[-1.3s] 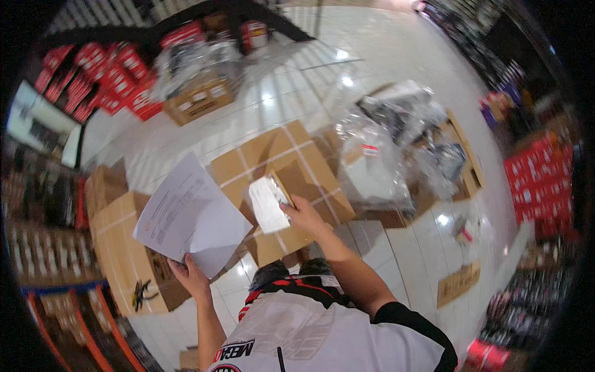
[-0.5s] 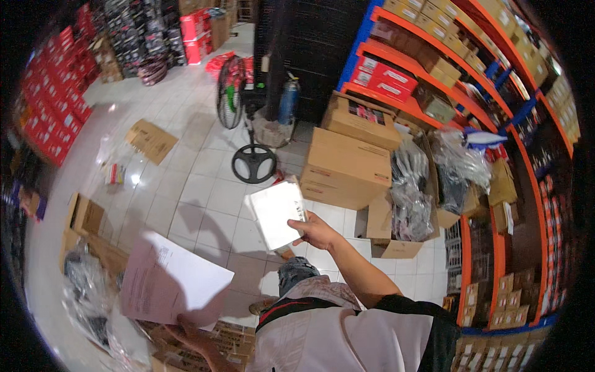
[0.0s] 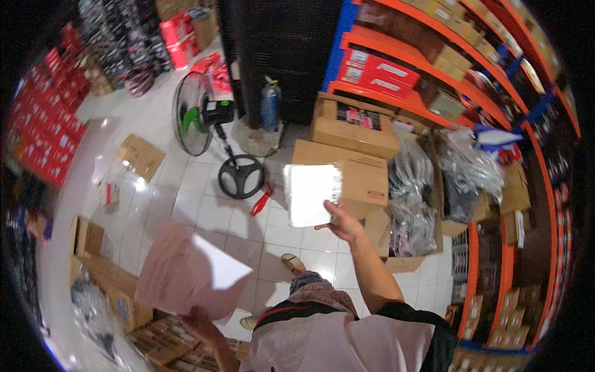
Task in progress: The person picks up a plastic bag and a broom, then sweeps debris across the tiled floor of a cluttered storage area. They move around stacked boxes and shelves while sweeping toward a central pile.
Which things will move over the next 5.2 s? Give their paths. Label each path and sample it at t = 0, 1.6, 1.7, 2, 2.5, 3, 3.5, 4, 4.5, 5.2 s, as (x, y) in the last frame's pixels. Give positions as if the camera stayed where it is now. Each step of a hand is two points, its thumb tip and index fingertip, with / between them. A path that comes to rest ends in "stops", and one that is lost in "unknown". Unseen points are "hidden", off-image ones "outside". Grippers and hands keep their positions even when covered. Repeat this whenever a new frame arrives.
printed white paper sheet: (192, 274) (231, 262) (230, 263) (267, 230) (358, 136) (348, 120) hidden hidden hidden hidden
left hand: (190, 307)/(178, 301) (237, 305)/(224, 298) (238, 305)/(224, 298) (251, 289)/(237, 281) (267, 327)/(259, 323) (283, 305)/(273, 304) (288, 318)/(292, 319) (260, 371)/(267, 370) outside outside
right hand: (327, 205)/(320, 199) (264, 252)/(252, 243) (267, 254)/(258, 246) (299, 240)/(297, 236) (377, 149)/(376, 146) (351, 148)/(357, 136) (262, 281)/(254, 282) (224, 342)/(219, 340) (147, 340)/(148, 337) (115, 355)/(116, 347)

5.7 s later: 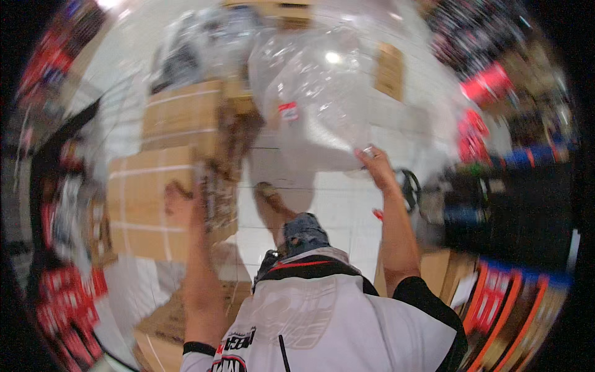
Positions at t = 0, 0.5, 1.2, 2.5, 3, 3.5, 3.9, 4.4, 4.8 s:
white part in clear bag with red label: (316, 112) (425, 289) (458, 298) hidden hidden hidden hidden hidden hidden
small clear plastic bag with yellow label: hidden hidden hidden hidden (190, 243) (190, 243) (190, 243) (190, 243) (179, 251)
left hand: (196, 188)/(170, 184) (235, 251)/(217, 241) (365, 282)/(361, 268) (269, 319)/(266, 318) (236, 320)/(237, 319) (150, 342)/(151, 341) (138, 339)/(141, 343) (140, 347)/(148, 350) (139, 345)/(148, 347)
right hand: (353, 154)/(357, 148) (415, 320)/(413, 314) (446, 305)/(439, 301) (328, 237)/(329, 231) (210, 178)/(208, 171) (129, 271)/(128, 267) (142, 275)/(142, 272) (185, 276)/(186, 274) (178, 254)/(175, 248)

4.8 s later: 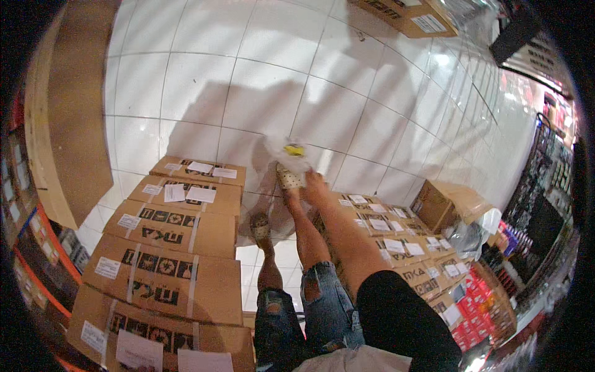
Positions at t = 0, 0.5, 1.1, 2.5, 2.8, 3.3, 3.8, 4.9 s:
small clear plastic bag with yellow label: (290, 154) (333, 173) (313, 192) (355, 366) (368, 360) (380, 356) (390, 350) (401, 290)
left hand: outside/(150, 356) outside outside/(126, 368) (350, 367)/(364, 360) (374, 360)/(373, 356) (390, 356)/(381, 357) (388, 354)/(387, 351) (370, 345)/(370, 343)
right hand: (300, 187)/(306, 172) (309, 202)/(315, 187) (296, 215)/(299, 212) outside outside/(364, 371) (375, 364)/(374, 363) (384, 358)/(384, 358) (351, 360)/(350, 359)

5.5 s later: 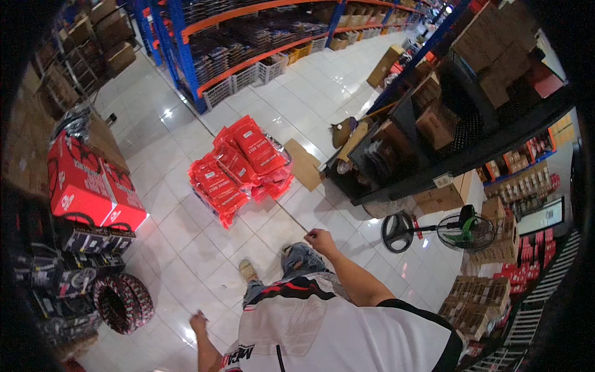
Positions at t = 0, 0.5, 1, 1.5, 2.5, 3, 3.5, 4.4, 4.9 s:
broom with yellow handle and purple head: (364, 118) (364, 118) (369, 119) (365, 115) (344, 240) (423, 290) (454, 275) (412, 195) (445, 262)
red plastic wrapper: (417, 230) (417, 230) (417, 230) (417, 230) (417, 230) (417, 230) (417, 230) (417, 230) (437, 264)
left hand: (199, 311)/(203, 316) (242, 194)/(240, 196) (302, 165)/(301, 165) (272, 194)/(269, 198) (350, 232)/(348, 238) (420, 299)/(415, 295) (428, 264)/(425, 261) (443, 286)/(436, 285) (472, 268)/(468, 264)
right hand: (306, 237)/(309, 237) (330, 165)/(330, 169) (393, 105)/(394, 112) (383, 96)/(389, 99) (382, 230)/(375, 233) (414, 305)/(410, 306) (445, 305)/(444, 306) (430, 217)/(427, 215) (459, 277)/(456, 276)

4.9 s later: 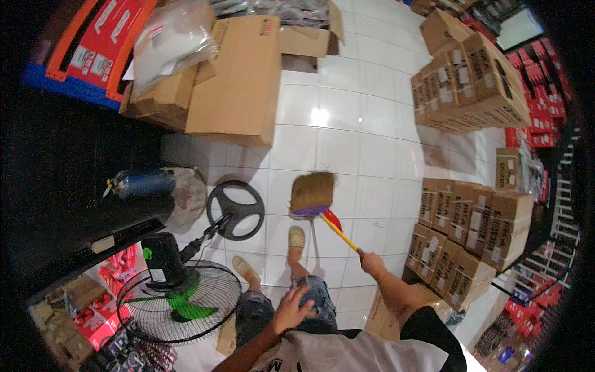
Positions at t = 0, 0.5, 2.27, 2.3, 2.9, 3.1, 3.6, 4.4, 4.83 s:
broom with yellow handle and purple head: (331, 225) (337, 162) (387, 110) (389, 116) (394, 3) outside outside outside outside
red plastic wrapper: (332, 219) hidden (378, 243) stops
left hand: (310, 302)/(306, 288) (305, 257)/(299, 245) (348, 107)/(340, 107) (352, 102)/(343, 102) (358, 39)/(352, 41) (361, 17)/(355, 19) outside (344, 21)/(340, 21) (351, 12)/(349, 11)
right hand: (361, 258)/(358, 252) (377, 241)/(378, 230) (404, 141)/(402, 142) (408, 150)/(407, 152) (432, 34)/(431, 36) outside outside (350, 4)/(346, 1) (368, 6)/(365, 3)

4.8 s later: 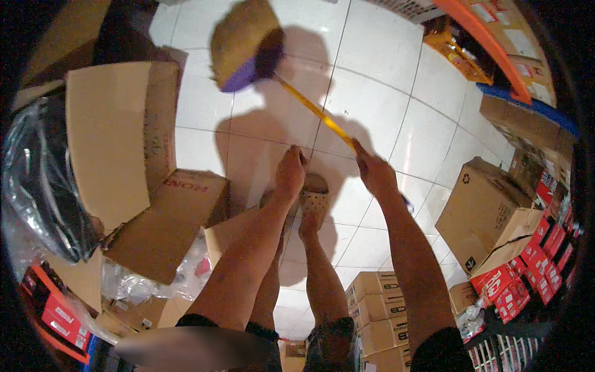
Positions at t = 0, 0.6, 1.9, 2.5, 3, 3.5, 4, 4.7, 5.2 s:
broom with yellow handle and purple head: (293, 91) (365, 197) (179, 24) (121, 29) (312, 112) (401, 67) (361, 244) (485, 150) (383, 291)
left hand: (304, 161)/(299, 157) (261, 225)/(259, 211) (286, 220)/(279, 206) (308, 213)/(308, 195) (282, 251)/(286, 220) (285, 255)/(288, 241) (300, 249)/(307, 234) (363, 267)/(367, 254) (423, 287)/(425, 279)
right hand: (359, 159)/(356, 139) (382, 316)/(393, 295) (286, 49)/(287, 39) (176, 30)/(169, 23) (387, 188)/(381, 162) (423, 211)/(431, 183) (344, 304)/(351, 293) (457, 221)/(463, 205) (357, 327)/(357, 321)

